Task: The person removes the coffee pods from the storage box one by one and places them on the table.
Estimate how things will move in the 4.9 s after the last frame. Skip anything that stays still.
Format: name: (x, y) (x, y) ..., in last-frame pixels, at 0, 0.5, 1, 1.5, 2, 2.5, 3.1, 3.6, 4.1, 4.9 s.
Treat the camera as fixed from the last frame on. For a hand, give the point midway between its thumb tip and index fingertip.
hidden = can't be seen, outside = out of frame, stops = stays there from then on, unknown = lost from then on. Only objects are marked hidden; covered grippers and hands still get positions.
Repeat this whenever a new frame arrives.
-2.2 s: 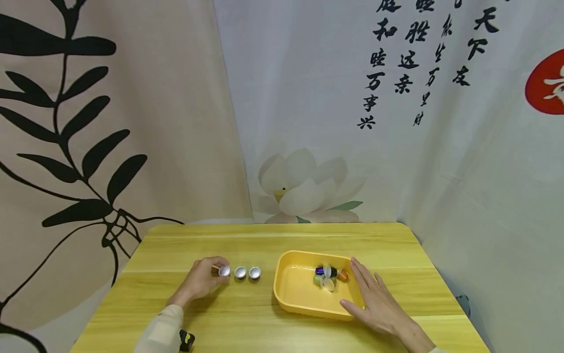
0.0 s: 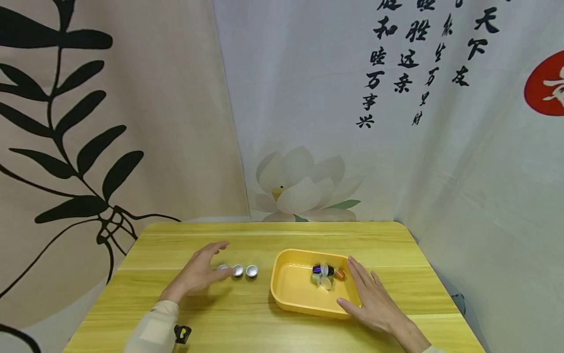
pale green coffee pod: (316, 278) (316, 278) (316, 278) (316, 278) (316, 278) (316, 278) (316, 278) (315, 279) (315, 279) (315, 263)
left hand: (227, 255) (245, 254) (271, 261) (293, 266) (307, 272) (315, 275) (315, 279) (315, 282) (313, 282) (313, 266)

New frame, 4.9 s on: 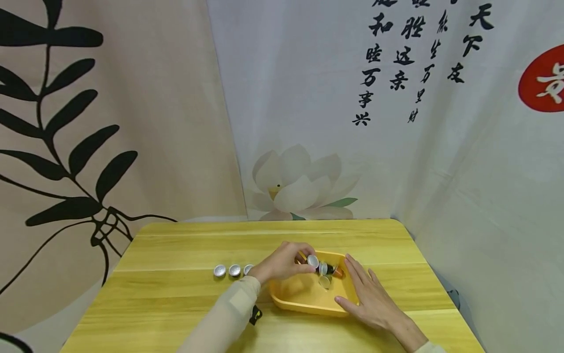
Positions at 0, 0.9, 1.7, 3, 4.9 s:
pale green coffee pod: (312, 262) (291, 253) (254, 247) (208, 260) (205, 271)
left hand: (310, 264) (290, 254) (252, 249) (206, 261) (202, 267)

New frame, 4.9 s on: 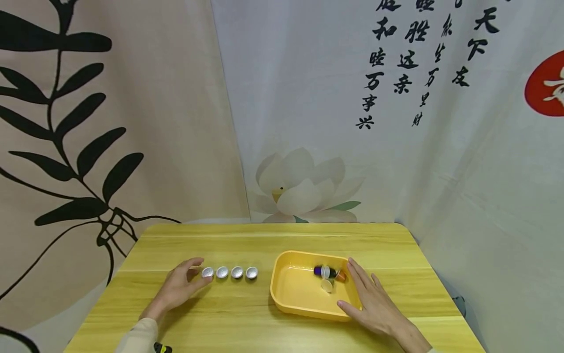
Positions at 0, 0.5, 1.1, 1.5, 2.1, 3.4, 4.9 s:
left hand: (204, 268) (216, 256) (254, 255) (275, 257) (304, 267) (319, 279) (316, 286)

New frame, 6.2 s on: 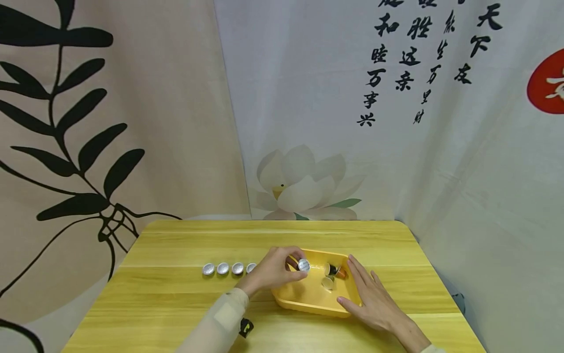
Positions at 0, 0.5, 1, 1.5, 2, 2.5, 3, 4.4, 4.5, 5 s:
purple coffee pod: (302, 266) (278, 262) (257, 265) (250, 279) (250, 285) stops
left hand: (301, 269) (277, 265) (256, 266) (249, 280) (248, 287) (249, 288) (249, 287) (239, 273) (242, 270) (268, 263)

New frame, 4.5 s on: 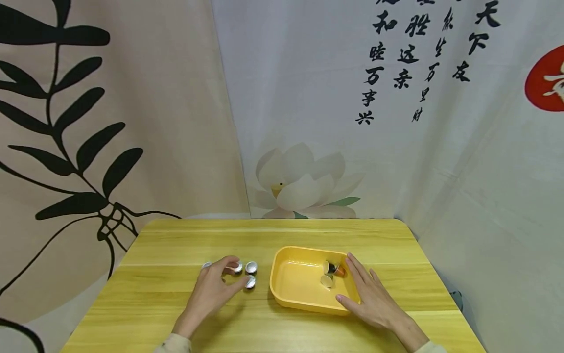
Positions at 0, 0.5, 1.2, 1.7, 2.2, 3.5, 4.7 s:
gold coffee pod: (326, 281) (326, 281) (326, 281) (326, 281) (326, 281) (322, 283) (291, 265)
left hand: (241, 269) (267, 261) (305, 270) (322, 279) (326, 282) (320, 283) (290, 267)

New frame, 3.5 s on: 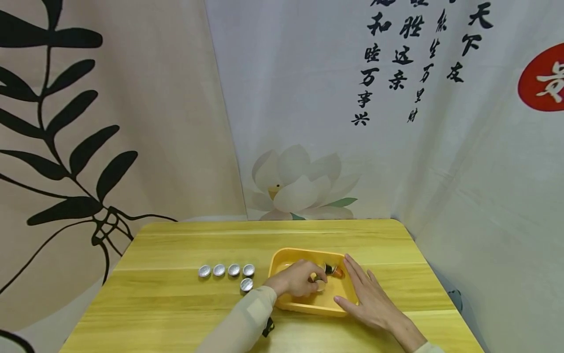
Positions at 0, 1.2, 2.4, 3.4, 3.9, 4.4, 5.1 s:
gold coffee pod: (320, 284) (288, 267) (233, 280) (230, 284) stops
left hand: (318, 285) (288, 269) (234, 282) (230, 286) stops

